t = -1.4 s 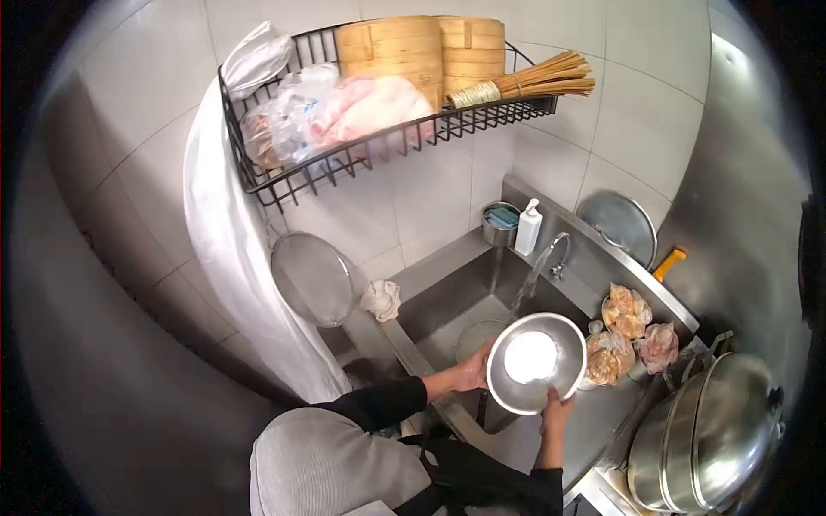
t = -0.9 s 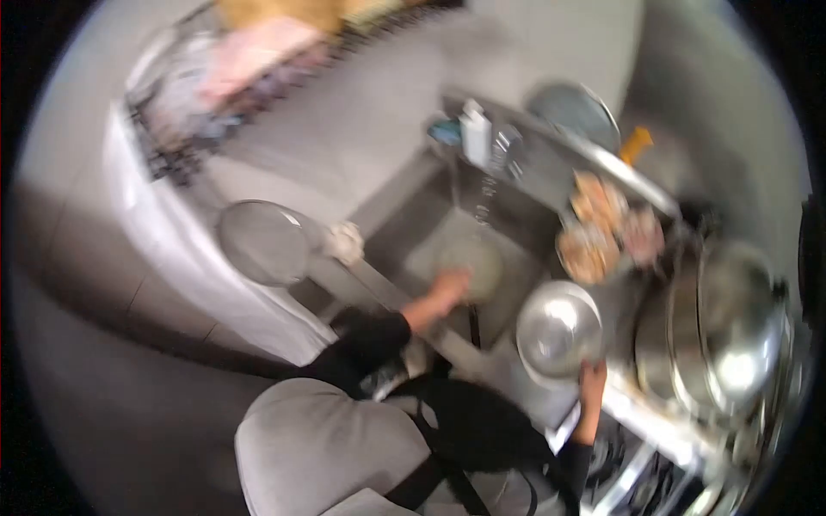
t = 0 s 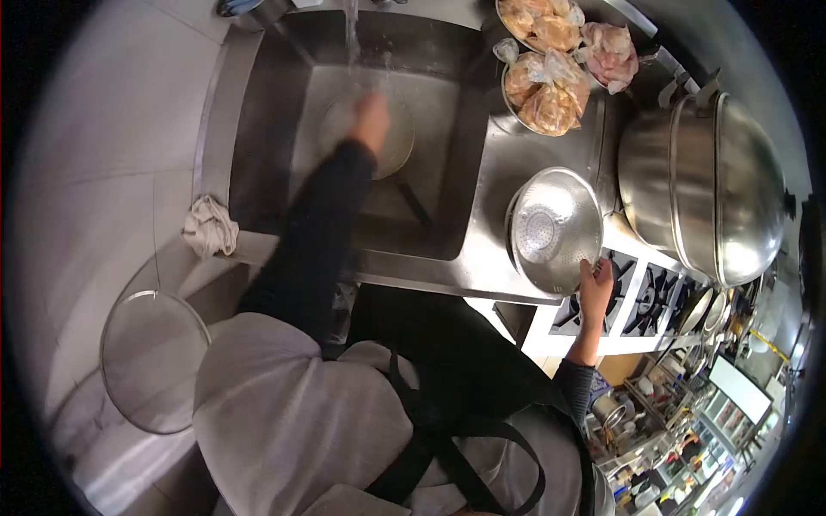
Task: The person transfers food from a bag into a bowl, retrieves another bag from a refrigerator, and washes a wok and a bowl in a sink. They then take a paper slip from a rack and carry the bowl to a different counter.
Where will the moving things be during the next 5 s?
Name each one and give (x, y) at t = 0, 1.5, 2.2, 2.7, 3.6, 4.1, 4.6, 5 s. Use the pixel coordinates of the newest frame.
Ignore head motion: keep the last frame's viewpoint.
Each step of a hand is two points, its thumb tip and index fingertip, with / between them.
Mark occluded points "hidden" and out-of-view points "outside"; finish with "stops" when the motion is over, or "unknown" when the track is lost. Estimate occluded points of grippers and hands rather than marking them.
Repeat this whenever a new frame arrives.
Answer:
steel mixing bowl: (556, 231) (579, 244) stops
wok with black handle: (372, 137) (354, 116) (341, 58) (331, 120) (326, 75) (315, 93) (319, 108) (316, 113)
bamboo wok brush: hidden hidden hidden hidden (588, 64) (335, 138) (322, 144) (373, 123)
left hand: (393, 103)/(390, 99) (357, 161)/(368, 157) (354, 13)/(356, 21) (333, 136)/(344, 139) (361, 50)/(352, 52) (309, 194)/(302, 200) (297, 218)/(288, 218) (298, 221)/(289, 220)
right hand: (585, 261)/(591, 260) outside (395, 53)/(393, 33) unknown

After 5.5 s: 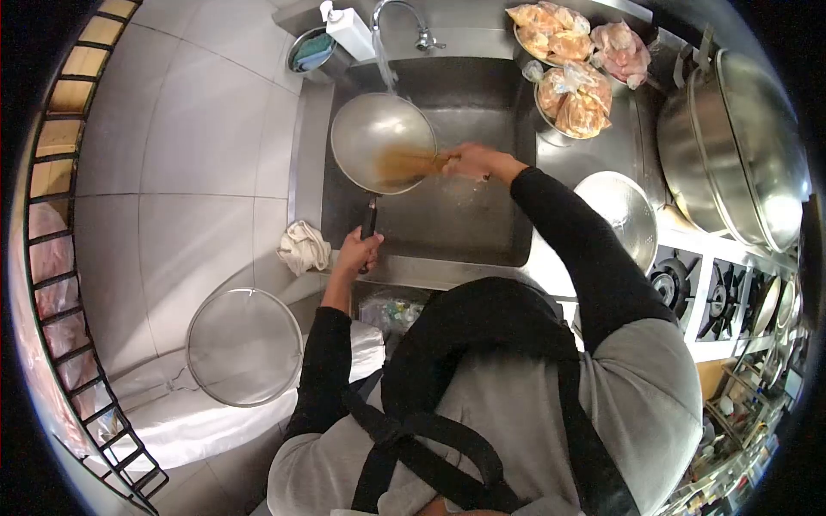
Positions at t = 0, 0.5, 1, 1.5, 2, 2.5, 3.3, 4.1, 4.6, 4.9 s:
wok with black handle: (383, 143) (388, 137) (357, 135) (370, 135) (374, 145) (398, 147) (417, 136) (399, 148) (374, 146) (382, 144)
bamboo wok brush: (418, 163) (397, 163) (422, 151) (398, 175) (435, 122) (390, 150) (399, 138) (394, 146) (432, 166) (418, 158)
left hand: (383, 236)/(375, 235) (380, 234)/(354, 221) (366, 232)/(350, 221) (374, 235)/(363, 229) (383, 238)/(376, 239) (398, 243)/(391, 242) (411, 238)/(404, 236) (394, 242)/(385, 236) (384, 242)/(377, 239) (382, 242)/(375, 240)
right hand: (439, 179)/(433, 163) (420, 160)/(420, 158) (438, 173)/(437, 167) (425, 165)/(424, 159) (445, 137)/(440, 121) (425, 164)/(420, 148) (392, 166)/(394, 174) (424, 169)/(430, 156) (438, 190)/(437, 175) (437, 165)/(432, 155)

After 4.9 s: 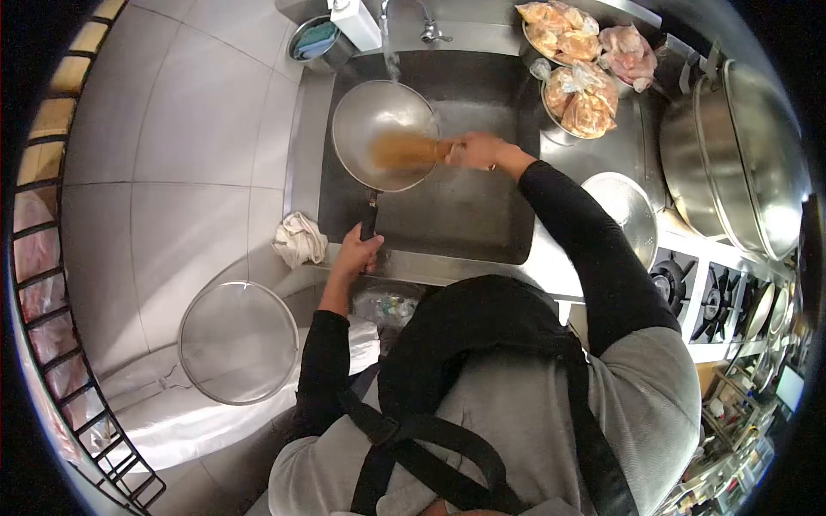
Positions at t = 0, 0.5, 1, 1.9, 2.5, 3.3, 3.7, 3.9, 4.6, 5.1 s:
wok with black handle: (385, 135) (383, 127) (362, 118) (378, 133) (373, 129) (386, 143) (382, 140) (385, 138) (406, 147) (399, 142)
bamboo wok brush: (421, 151) (408, 179) (408, 171) (427, 104) (399, 176) (423, 171) (426, 131) (405, 169) (399, 139) (448, 164)
left hand: (382, 236)/(374, 234) (372, 234)/(353, 219) (361, 224)/(352, 226) (377, 233)/(368, 233) (372, 233)/(363, 228) (384, 242)/(376, 240) (386, 239)/(378, 238) (387, 236)/(379, 237) (401, 241)/(393, 240) (399, 240)/(392, 239)
right hand: (441, 159)/(435, 149) (435, 184)/(435, 175) (451, 182)/(437, 156) (436, 133)/(442, 117) (431, 183)/(428, 165) (444, 173)/(447, 160) (437, 164)/(438, 152) (444, 169)/(444, 158) (427, 161)/(428, 151) (468, 158)/(464, 147)

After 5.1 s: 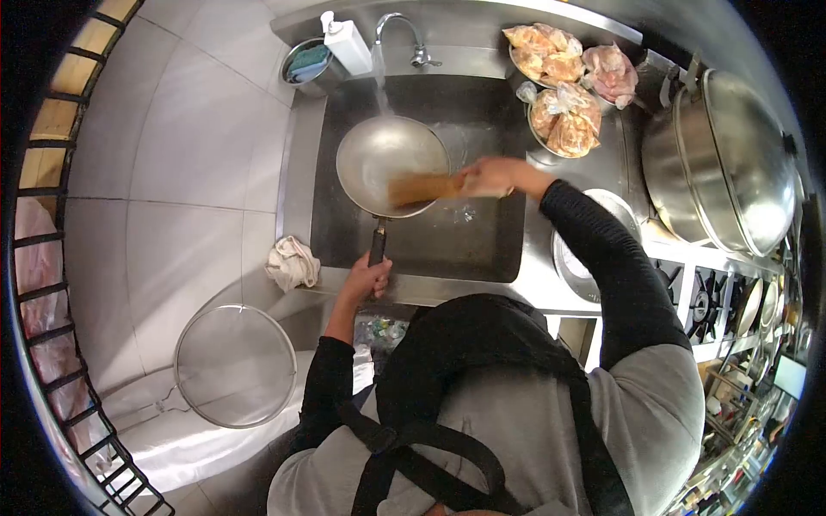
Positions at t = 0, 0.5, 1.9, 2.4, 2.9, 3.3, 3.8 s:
wok with black handle: (391, 166) (395, 170) (415, 133) (398, 150) (418, 153) (390, 148) (368, 156)
bamboo wok brush: (439, 187) (440, 149) hidden hidden hidden hidden hidden
left hand: (393, 263)/(386, 262) (385, 264)/(377, 263) (401, 246)/(390, 241) (400, 256)/(390, 254) (393, 267)/(381, 259) (399, 232)/(393, 239) (385, 235)/(382, 237)

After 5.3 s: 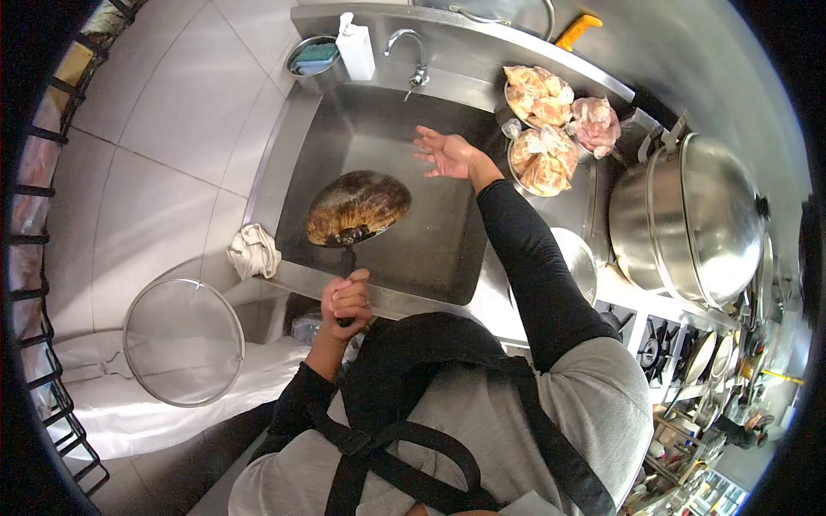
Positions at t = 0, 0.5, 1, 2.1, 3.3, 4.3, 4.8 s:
steel mixing bowl: (572, 264) (572, 264) (572, 264) (572, 264) (490, 197) (622, 407) (539, 476)
wok with black handle: (359, 208) (334, 203) (313, 200) (436, 210) (433, 343) (627, 369) (670, 429)
left hand: (347, 281)/(344, 283) (340, 277)/(339, 279) (347, 272)/(341, 276) (366, 287)/(364, 283) (350, 311)/(347, 310) (451, 342)/(447, 334) (599, 407)/(595, 400)
right hand: (425, 138)/(419, 133) (443, 114)/(412, 135) (407, 147)/(411, 142) (592, 263)/(616, 252) (553, 213)/(578, 205) (593, 425)/(589, 421) (525, 485)/(524, 481)

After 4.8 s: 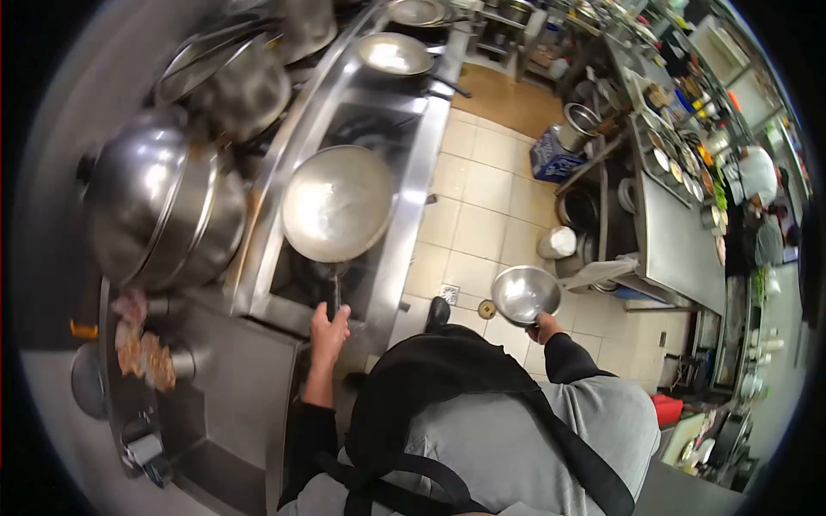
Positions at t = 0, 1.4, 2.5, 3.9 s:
steel mixing bowl: (525, 295) (599, 360) (662, 373) hidden
wok with black handle: (338, 204) (535, 51) hidden hidden
left hand: (345, 308)/(339, 310) (638, 229)/(641, 220) (675, 239)/(670, 224) (701, 300)/(709, 290)
right hand: (535, 315)/(531, 313) (582, 365)/(578, 360) (656, 380)/(649, 378) (697, 292)/(697, 287)

